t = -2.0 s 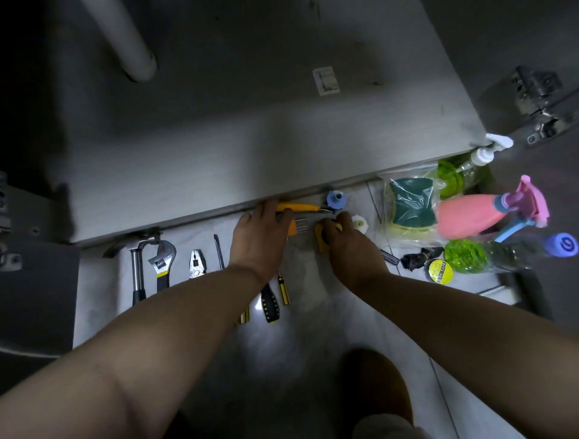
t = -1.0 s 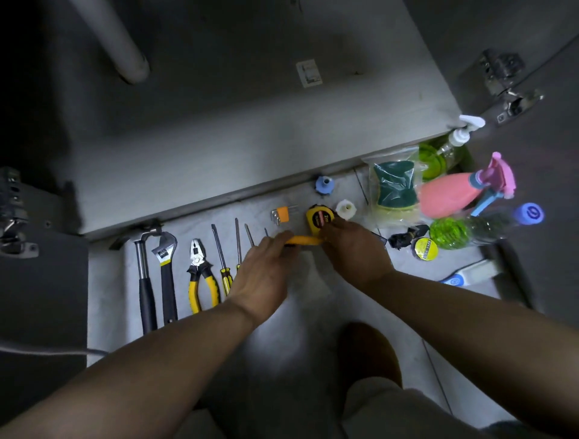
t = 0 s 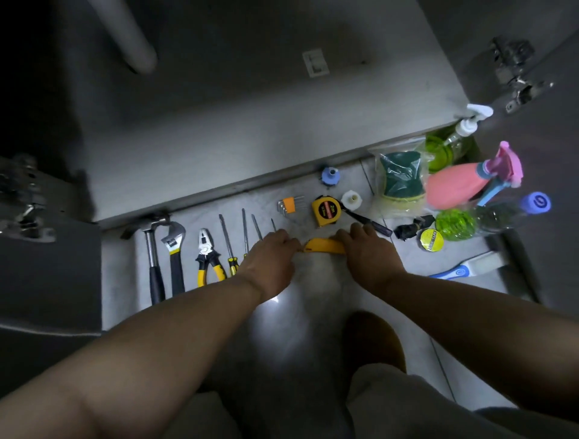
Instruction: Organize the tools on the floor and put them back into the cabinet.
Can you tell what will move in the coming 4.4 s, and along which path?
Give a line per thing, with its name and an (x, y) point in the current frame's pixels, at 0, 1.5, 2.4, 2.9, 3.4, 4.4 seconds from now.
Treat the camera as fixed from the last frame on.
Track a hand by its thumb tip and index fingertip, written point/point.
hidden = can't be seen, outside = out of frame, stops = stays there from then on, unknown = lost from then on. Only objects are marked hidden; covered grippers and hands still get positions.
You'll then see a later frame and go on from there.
claw hammer with black grip: (153, 262) (153, 262) (174, 274) (237, 271) (227, 279) hidden
adjustable wrench: (175, 260) (175, 260) (175, 260) (180, 265) (180, 275) (79, 76)
left hand: (287, 264)/(298, 247) (157, 300)/(156, 293) (185, 281)/(188, 280) (166, 289)/(166, 282) (183, 296)/(181, 292) unknown
right hand: (350, 255)/(339, 231) (209, 284)/(221, 275) (178, 271)/(194, 285) (228, 277)/(221, 282) (217, 282)/(212, 287) unknown

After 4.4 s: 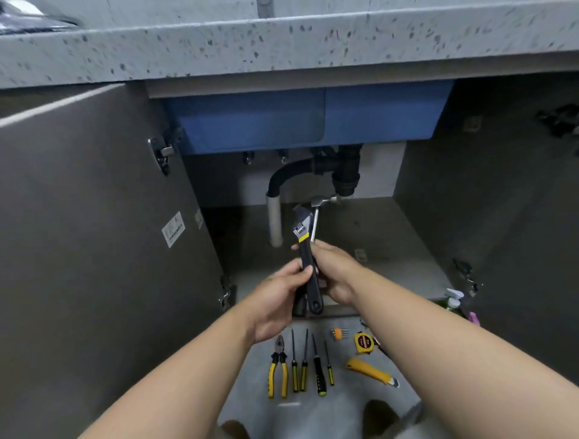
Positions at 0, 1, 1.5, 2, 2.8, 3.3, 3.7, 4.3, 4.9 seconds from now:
claw hammer with black grip: (312, 243) (252, 268) (245, 267) (244, 265) (245, 265) (243, 272) stops
adjustable wrench: (307, 259) (303, 280) (297, 293) (300, 297) (300, 297) (285, 282) (257, 272) stops
left hand: (317, 271)/(326, 267) (252, 287)/(246, 273) (245, 283)/(238, 276) (238, 271)/(237, 269) (247, 279)/(241, 271) (289, 277)/(292, 275) (261, 277)/(260, 272) (262, 295)/(266, 283) (290, 375)/(273, 361)
right hand: (304, 240)/(295, 249) (302, 277)/(297, 279) (293, 287)/(289, 291) (295, 292)/(293, 296) (295, 290)/(292, 294) (283, 292)/(280, 284) (297, 297)/(295, 293) (296, 306)/(292, 308) (316, 358)/(316, 362)

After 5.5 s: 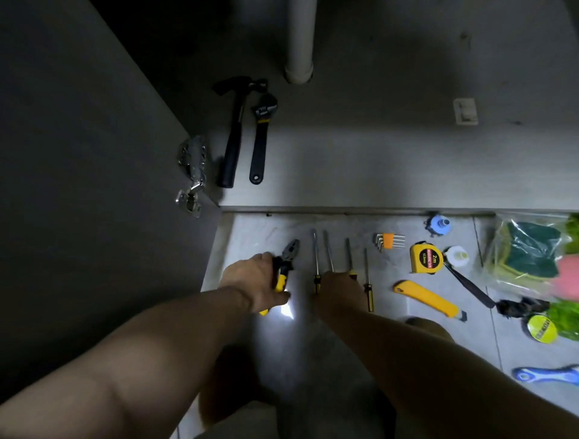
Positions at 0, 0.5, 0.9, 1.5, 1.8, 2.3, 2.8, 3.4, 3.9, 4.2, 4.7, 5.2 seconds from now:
yellow-handled pliers: (280, 273) (318, 213) (290, 140) (287, 137) (287, 134) (286, 136) (294, 131) stops
yellow and black striped screwdriver: (317, 270) (356, 250) (360, 166) (326, 140) (316, 138) (311, 132) (334, 116) stops
yellow and black striped screwdriver: (329, 256) (329, 256) (329, 256) (329, 256) (329, 256) (329, 256) (334, 274) (336, 267) (347, 144) (346, 131) (336, 137) (337, 138)
screwdriver with thick black dotted grip: (350, 262) (350, 262) (350, 262) (350, 262) (350, 262) (350, 262) (354, 287) (358, 295) (387, 166) (385, 143) (367, 137) (368, 136)
left hand: (291, 294)/(273, 262) (312, 255)/(303, 217) (308, 169)/(278, 153) (299, 184)/(296, 147) (294, 176)/(294, 139) (293, 182)/(290, 146) (340, 302)/(353, 289) (327, 307)/(344, 283) (347, 206)/(356, 177) (352, 183)/(352, 154) (343, 178)/(344, 147) (338, 182)/(338, 133)
right hand: (321, 293)/(323, 288) (350, 264)/(368, 278) (358, 185)/(372, 202) (322, 173)/(336, 168) (313, 169)/(326, 165) (312, 171)/(323, 168) (354, 286)/(366, 292) (351, 300)/(364, 303) (368, 177)/(374, 189) (364, 155)/(380, 166) (350, 168)/(367, 158) (351, 172)/(366, 163)

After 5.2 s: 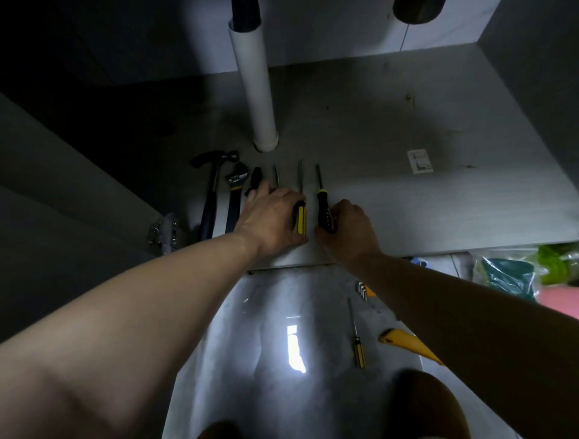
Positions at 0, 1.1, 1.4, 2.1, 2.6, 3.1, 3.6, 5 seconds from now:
small yellow screwdriver: (356, 336) (356, 336) (356, 336) (356, 335) (345, 221) (335, 207) (333, 208) (327, 206)
yellow utility knife: (413, 344) (413, 344) (413, 344) (410, 343) (400, 252) (396, 210) (364, 188) (354, 205)
hex key set in orange holder: (365, 291) (365, 291) (365, 291) (365, 291) (365, 291) (365, 291) (365, 291) (381, 287)
left hand: (309, 239)/(304, 193) (308, 245)/(294, 195) (333, 285)/(331, 264) (355, 370)/(359, 351) (353, 256)/(352, 234) (352, 224)/(344, 208) (344, 229)/(340, 204) (377, 312)/(391, 290)
right hand: (320, 228)/(334, 217) (311, 229)/(325, 213) (359, 266)/(362, 263) (418, 358)/(407, 324) (396, 267)/(409, 269) (391, 226)/(402, 229) (366, 206)/(376, 200) (412, 317)/(405, 284)

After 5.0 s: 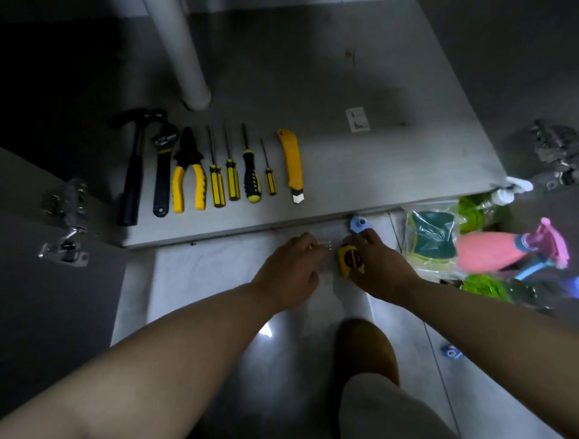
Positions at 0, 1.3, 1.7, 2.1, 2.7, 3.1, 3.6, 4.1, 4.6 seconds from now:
yellow utility knife: (292, 165) (292, 165) (292, 165) (292, 165) (292, 165) (293, 171) (297, 161) (284, 156) (287, 158)
hex key set in orange holder: (321, 245) (268, 179) (251, 146) (252, 126) (271, 114) stops
yellow tape measure: (351, 260) (312, 119) (308, 114) (309, 115) (312, 116) stops
left hand: (315, 268)/(329, 247) (272, 185)/(266, 156) (243, 153)/(240, 135) (223, 143)/(223, 128) (217, 151)/(228, 145) (225, 152)/(239, 147) (234, 170)/(241, 154) (238, 180)/(246, 159) (298, 220)/(309, 214)
right hand: (350, 271)/(344, 242) (307, 133)/(321, 113) (302, 109)/(306, 105) (264, 118)/(263, 122) (276, 117)/(286, 107) (303, 161)/(280, 150) (293, 160)/(314, 172) (276, 161)/(297, 155) (358, 192)/(358, 200)

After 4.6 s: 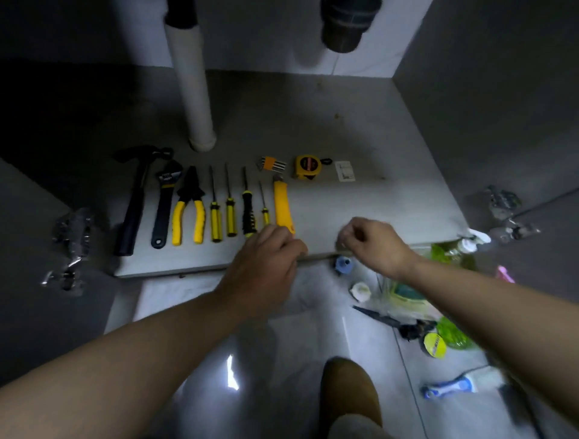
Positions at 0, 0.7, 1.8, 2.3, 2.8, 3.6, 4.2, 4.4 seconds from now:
black tweezers: (378, 317) (358, 319) (321, 207) (308, 194) (310, 196) (312, 211) stops
small white plastic fitting: (361, 291) (361, 291) (353, 296) (360, 219) (338, 176) (341, 180) stops
small blue plastic fitting: (344, 264) (344, 264) (344, 264) (344, 264) (344, 264) (335, 277) (341, 209) (335, 206)
left hand: (293, 257)/(303, 253) (327, 347)/(334, 343) (322, 217)/(321, 232) (316, 228)/(320, 203) (312, 226)/(314, 226) (296, 280)/(313, 254) (302, 278)/(307, 250) (303, 277)/(307, 249)
right hand: (345, 234)/(345, 241) (375, 325)/(370, 314) (362, 296)/(358, 287) (372, 215)/(369, 215) (342, 177)/(343, 166) (343, 277)/(342, 272) (346, 209)/(352, 209) (341, 204)/(344, 202)

